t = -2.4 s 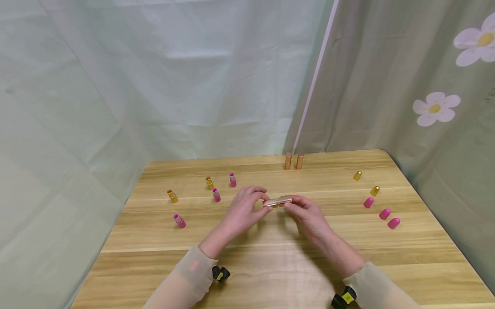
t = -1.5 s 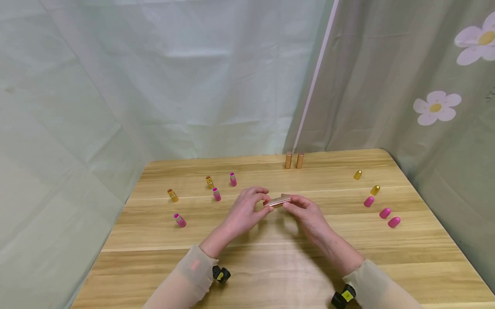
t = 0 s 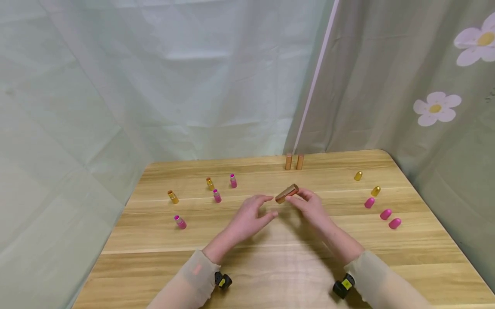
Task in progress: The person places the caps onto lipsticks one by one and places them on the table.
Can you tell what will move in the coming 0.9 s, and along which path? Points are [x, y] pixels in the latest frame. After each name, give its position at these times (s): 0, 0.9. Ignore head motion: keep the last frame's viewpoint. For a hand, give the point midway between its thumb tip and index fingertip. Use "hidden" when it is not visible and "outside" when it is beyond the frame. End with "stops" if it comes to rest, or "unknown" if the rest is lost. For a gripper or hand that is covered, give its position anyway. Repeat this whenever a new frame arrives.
copper lipstick tube: [287, 193] [314, 163]
left hand: [267, 206] [277, 224]
right hand: [278, 196] [308, 164]

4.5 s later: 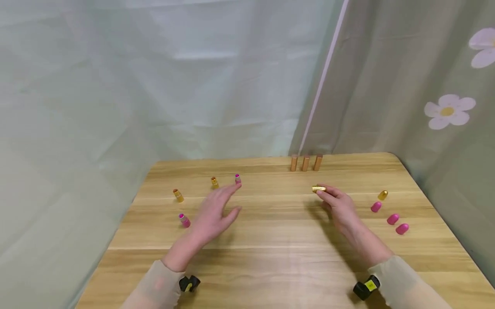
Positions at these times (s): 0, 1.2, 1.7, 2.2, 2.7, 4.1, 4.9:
gold lipstick cap: [319, 189] [321, 193] [321, 194] [320, 193] [317, 193] [286, 198] [283, 199]
gold lipstick base: [178, 196] [178, 195] [174, 193] [183, 176] [222, 187] [268, 199] [270, 200]
left hand: [232, 196] [168, 198] [165, 196] [174, 183] [213, 187] [259, 201] [263, 202]
right hand: [308, 189] [311, 192] [311, 193] [310, 193] [307, 193] [280, 198] [276, 200]

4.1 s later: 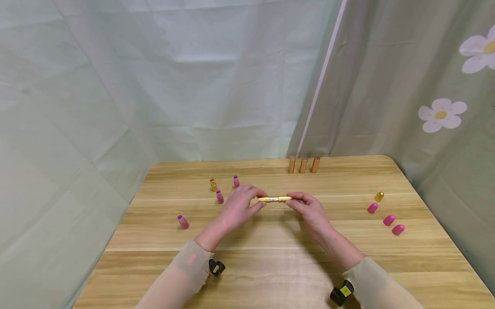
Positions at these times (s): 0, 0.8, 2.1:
right hand: [278, 199] [274, 201] [269, 204]

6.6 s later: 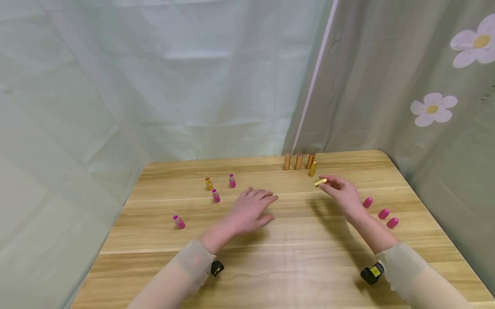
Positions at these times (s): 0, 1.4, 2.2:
gold lipstick cap: [320, 182] [305, 189] [305, 189]
gold lipstick base: [209, 184] [209, 184] [213, 170]
left hand: [268, 207] [199, 185] [208, 176]
right hand: [312, 181] [295, 188] [297, 188]

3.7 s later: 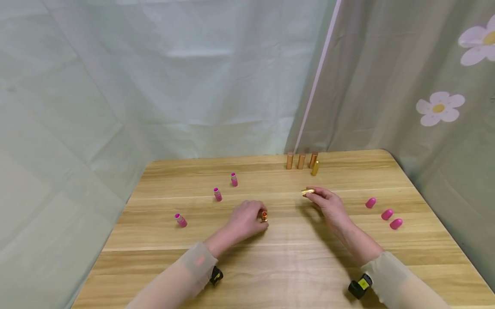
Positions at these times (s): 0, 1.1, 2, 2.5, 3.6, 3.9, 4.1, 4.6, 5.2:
gold lipstick cap: [308, 192] [307, 194] [289, 201] [285, 203] [284, 204] [284, 200] [284, 199] [303, 199] [304, 194]
gold lipstick base: [264, 216] [263, 207] [270, 205] [270, 205] [271, 206] [272, 205] [272, 205] [301, 206] [302, 201]
left hand: [258, 220] [255, 211] [262, 207] [264, 207] [266, 207] [266, 206] [267, 206] [262, 219] [261, 224]
right hand: [299, 191] [297, 193] [280, 202] [275, 204] [274, 204] [271, 202] [270, 202] [294, 204] [296, 202]

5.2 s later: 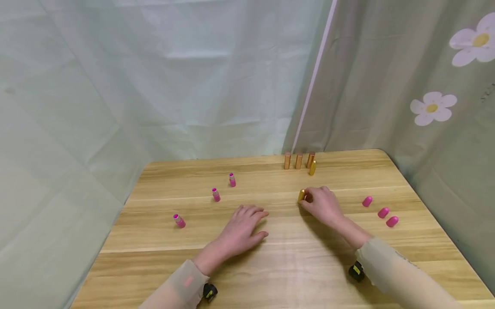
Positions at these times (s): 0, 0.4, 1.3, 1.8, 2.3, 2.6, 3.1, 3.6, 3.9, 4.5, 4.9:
gold lipstick cap: [302, 193] [302, 172] [300, 166] stops
gold lipstick base: [300, 200] [300, 179] [299, 173] stops
pink lipstick cap: [367, 201] [367, 201] [367, 201] [367, 201] [367, 201] [368, 201] [367, 200] [360, 189] [343, 186] [318, 186] [318, 185]
left hand: [260, 223] [259, 225] [261, 222] [280, 216] [299, 216] [303, 222] [310, 229] [303, 226] [289, 223] [260, 218] [196, 198]
right hand: [294, 201] [294, 184] [298, 184] [343, 185] [360, 197] [358, 199] [358, 200] [351, 191] [334, 187] [309, 186] [309, 186]

